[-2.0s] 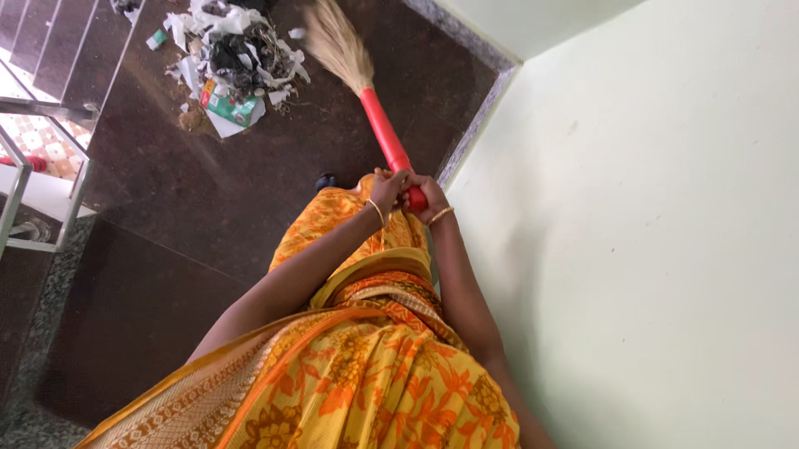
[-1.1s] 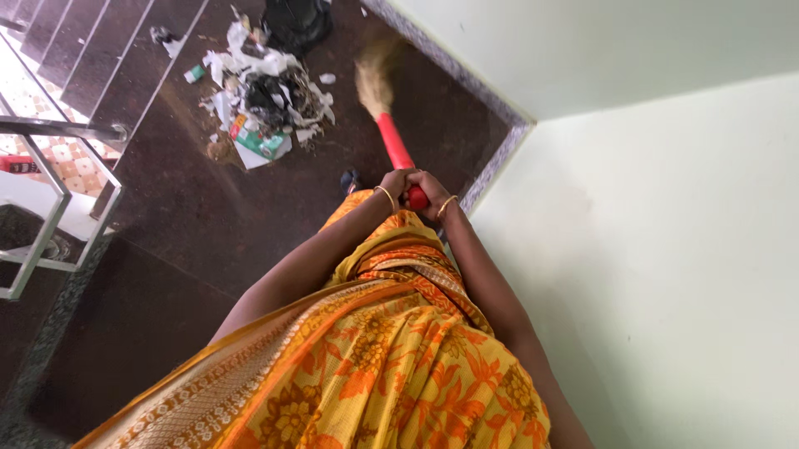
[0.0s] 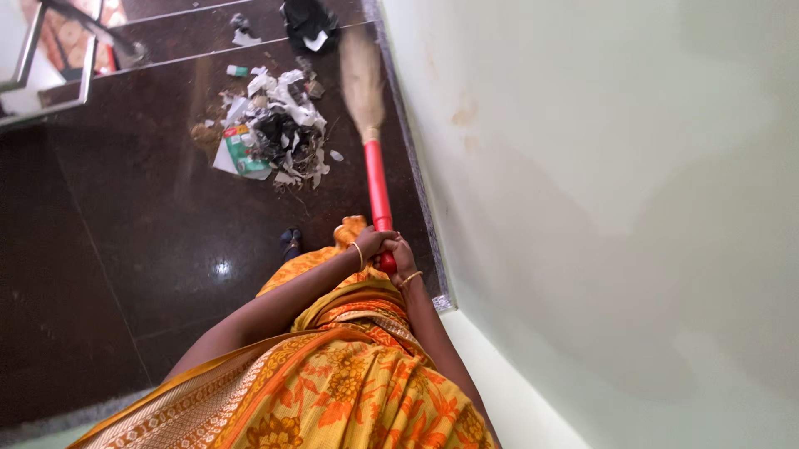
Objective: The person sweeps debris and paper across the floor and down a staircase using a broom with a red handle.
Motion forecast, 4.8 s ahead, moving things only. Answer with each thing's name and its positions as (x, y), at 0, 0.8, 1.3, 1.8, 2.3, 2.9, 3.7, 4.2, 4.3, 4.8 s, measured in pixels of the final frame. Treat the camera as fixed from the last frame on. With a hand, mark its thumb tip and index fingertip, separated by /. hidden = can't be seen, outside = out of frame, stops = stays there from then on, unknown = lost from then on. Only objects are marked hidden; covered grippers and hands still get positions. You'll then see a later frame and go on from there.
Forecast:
grass broom with red handle: (372, 145) (332, 103) (311, 114) (305, 216) (355, 252) (346, 201) (353, 199) (328, 267) (317, 255) (222, 254)
pile of paper scraps and debris: (280, 127) (280, 127) (280, 127) (280, 127) (280, 127) (281, 109) (287, 109) (281, 60) stops
black plastic bag: (308, 22) (289, 13) stops
green printed packet: (243, 150) (243, 150) (243, 150) (243, 150) (243, 150) (245, 141) (246, 145) (239, 97) stops
left hand: (394, 230)/(393, 236) (397, 197)/(378, 200) (363, 194)/(365, 194) (396, 242)/(393, 245) (404, 252)/(410, 258) (406, 236)/(423, 233) (414, 234)/(419, 233) (386, 250)/(391, 254) (376, 247)/(378, 254) (335, 270)/(319, 275)
right hand: (381, 246)/(379, 240) (387, 219)/(384, 219) (358, 212)/(357, 212) (404, 261)/(402, 264) (403, 260)/(401, 269) (412, 246)/(406, 250) (413, 242)/(408, 250) (372, 261)/(369, 268) (362, 261)/(359, 268) (311, 284)/(309, 289)

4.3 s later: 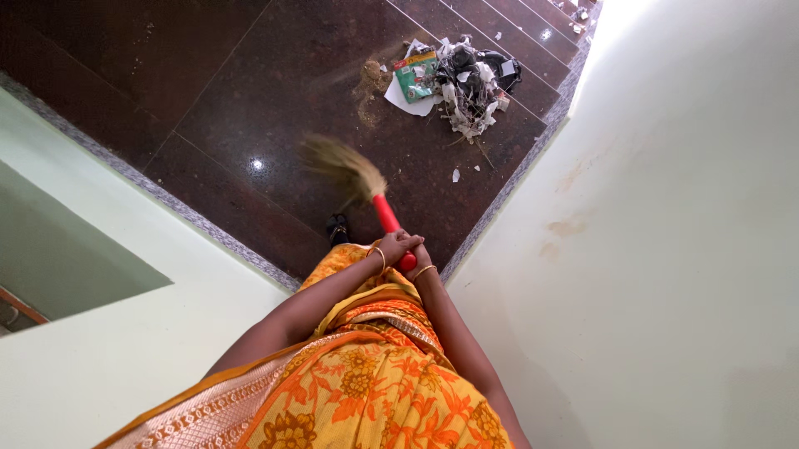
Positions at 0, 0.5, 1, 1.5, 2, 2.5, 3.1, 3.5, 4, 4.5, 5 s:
grass broom with red handle: (378, 197) (333, 125) (329, 115) (313, 82) (356, 48) (283, 55) outside (202, 3) outside outside outside
left hand: (421, 236)/(413, 243) (386, 214)/(369, 208) (352, 178)/(349, 177) (359, 169)/(348, 165) (378, 116)/(368, 117) (359, 100)/(347, 105) (298, 58)/(295, 63) (274, 58)/(265, 66) (272, 32)/(273, 42) (276, 13)/(266, 26) outside
right hand: (400, 234)/(392, 237) (358, 207)/(352, 209) (330, 170)/(326, 173) (337, 164)/(331, 165) (354, 104)/(347, 106) (335, 101)/(327, 108) (271, 56)/(267, 57) (248, 54)/(238, 63) (252, 22)/(241, 31) (257, 13)/(247, 24) outside

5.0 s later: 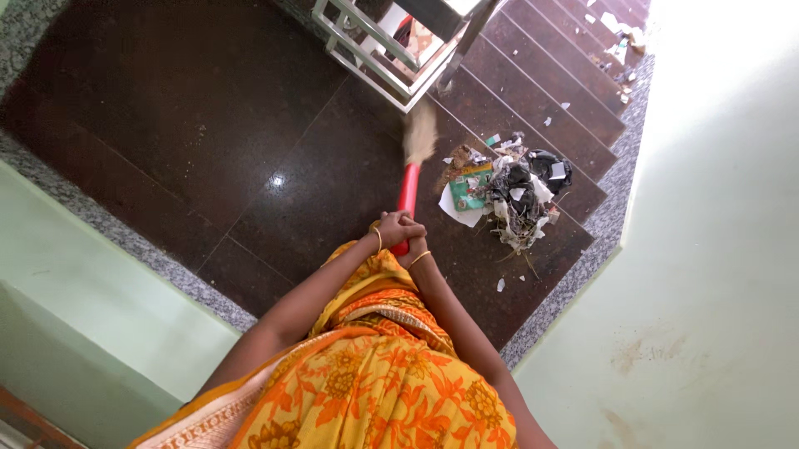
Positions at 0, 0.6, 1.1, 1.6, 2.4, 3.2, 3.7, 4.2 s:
grass broom with red handle: (412, 167) (437, 156) (431, 134) (444, 175) (423, 207) (513, 153) (417, 199) (360, 170)
pile of paper scraps and debris: (513, 196) (513, 196) (513, 196) (517, 177) (516, 188) (570, 159) (517, 164) (519, 161)
green printed packet: (471, 188) (471, 188) (471, 188) (475, 177) (475, 185) (489, 167) (499, 155) (498, 151)
left hand: (421, 237)/(411, 231) (447, 224)/(433, 216) (406, 233)/(396, 216) (403, 240)/(398, 231) (393, 264)/(394, 256) (429, 197)/(439, 197) (322, 207)/(332, 209) (314, 177)/(310, 171)
right hand: (402, 217)/(388, 217) (424, 197)/(417, 194) (391, 209)/(382, 202) (399, 221)/(395, 214) (394, 237)/(392, 233) (428, 179)/(429, 176) (344, 193)/(355, 191) (326, 151)/(333, 145)

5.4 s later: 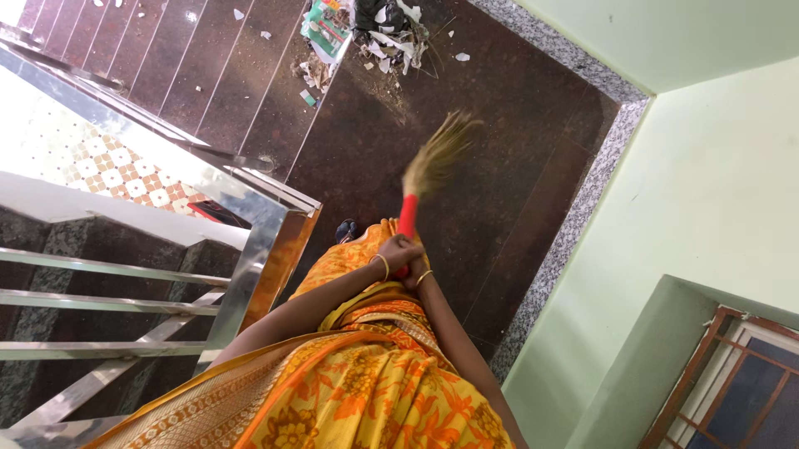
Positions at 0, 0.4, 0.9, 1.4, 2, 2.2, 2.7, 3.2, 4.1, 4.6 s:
grass broom with red handle: (411, 197) (380, 117) (468, 121) (441, 152) (480, 128) (508, 132) (535, 124) (498, 83) (588, 48) (545, 75)
pile of paper scraps and debris: (378, 30) (403, 21) (414, 18) (421, 24) (396, 6) (345, 1) stops
green printed packet: (327, 27) (344, 15) (324, 24) stops
left hand: (422, 253)/(413, 249) (434, 206)/(415, 196) (480, 219)/(467, 203) (466, 212)/(450, 207) (493, 217)/(482, 202) (513, 213)/(498, 198) (530, 196)/(518, 183) (530, 140)/(513, 140) (609, 127)/(594, 119) (576, 127)/(555, 128)
right hand: (401, 236)/(391, 225) (410, 195)/(399, 189) (454, 198)/(435, 191) (440, 200)/(432, 199) (471, 198)/(466, 198) (488, 194)/(482, 196) (506, 175)/(502, 174) (507, 131)/(493, 138) (574, 118)/(559, 123) (548, 120)/(542, 126)

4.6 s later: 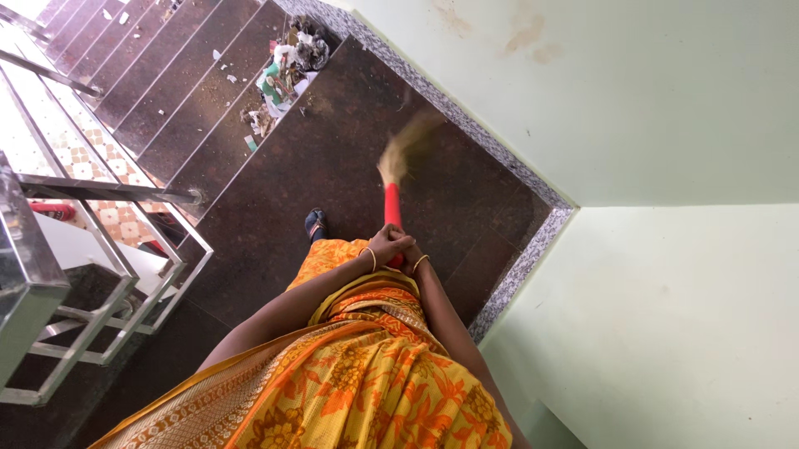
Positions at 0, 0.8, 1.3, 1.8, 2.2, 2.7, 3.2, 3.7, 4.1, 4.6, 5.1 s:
grass broom with red handle: (392, 186) (370, 168) (281, 51) (291, 154) (274, 94) (387, 229) (361, 240) (485, 225) (435, 157) (454, 131) (383, 93)
left hand: (412, 241)/(402, 236) (366, 209)/(368, 209) (326, 144)/(328, 143) (309, 202)/(312, 208) (318, 190)/(313, 186) (373, 310)/(375, 306) (386, 307)/(382, 305) (451, 273)/(450, 270) (449, 218)/(441, 219) (486, 177)/(480, 184) (421, 133)/(416, 139)
right hand: (390, 228)/(384, 233) (346, 205)/(337, 203) (319, 150)/(313, 152) (299, 203)/(291, 203) (306, 187)/(297, 185) (361, 295)/(354, 289) (367, 298)/(359, 293) (441, 258)/(433, 252) (432, 208)/(421, 209) (462, 170)/(447, 184) (402, 136)/(394, 139)

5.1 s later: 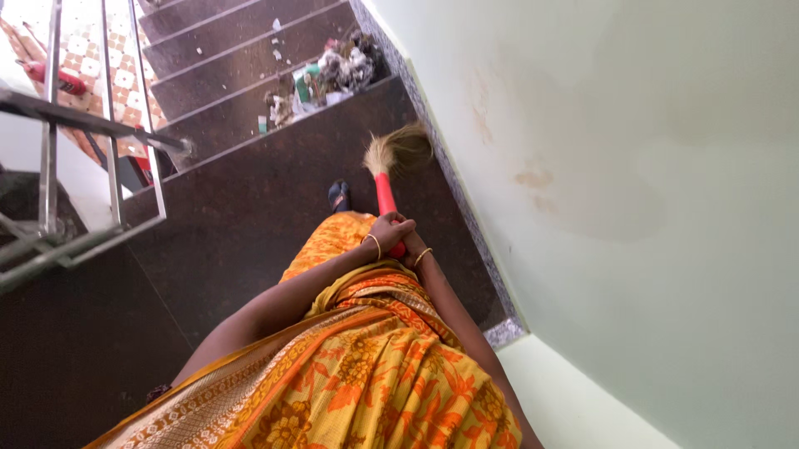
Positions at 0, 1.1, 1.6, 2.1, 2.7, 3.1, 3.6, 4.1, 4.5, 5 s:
grass broom with red handle: (381, 176) (383, 73) (315, 163) (325, 117) (240, 182) (236, 96) (172, 100) (201, 30) (167, 60) (156, 60)
left hand: (412, 223)/(406, 225) (398, 169)/(394, 165) (406, 183)/(401, 190) (380, 177)/(379, 174) (310, 186)/(309, 189) (279, 160)/(282, 152) (239, 113)/(249, 119) (203, 85)/(222, 98) (220, 100)/(240, 129) (188, 108)/(202, 118)
right hand: (393, 221)/(385, 221) (383, 173)/(379, 171) (384, 188)/(379, 194) (362, 184)/(359, 189) (297, 194)/(294, 212) (273, 167)/(271, 172) (226, 114)/(224, 119) (214, 89)/(214, 98) (193, 102)/(205, 107) (143, 93)/(165, 89)

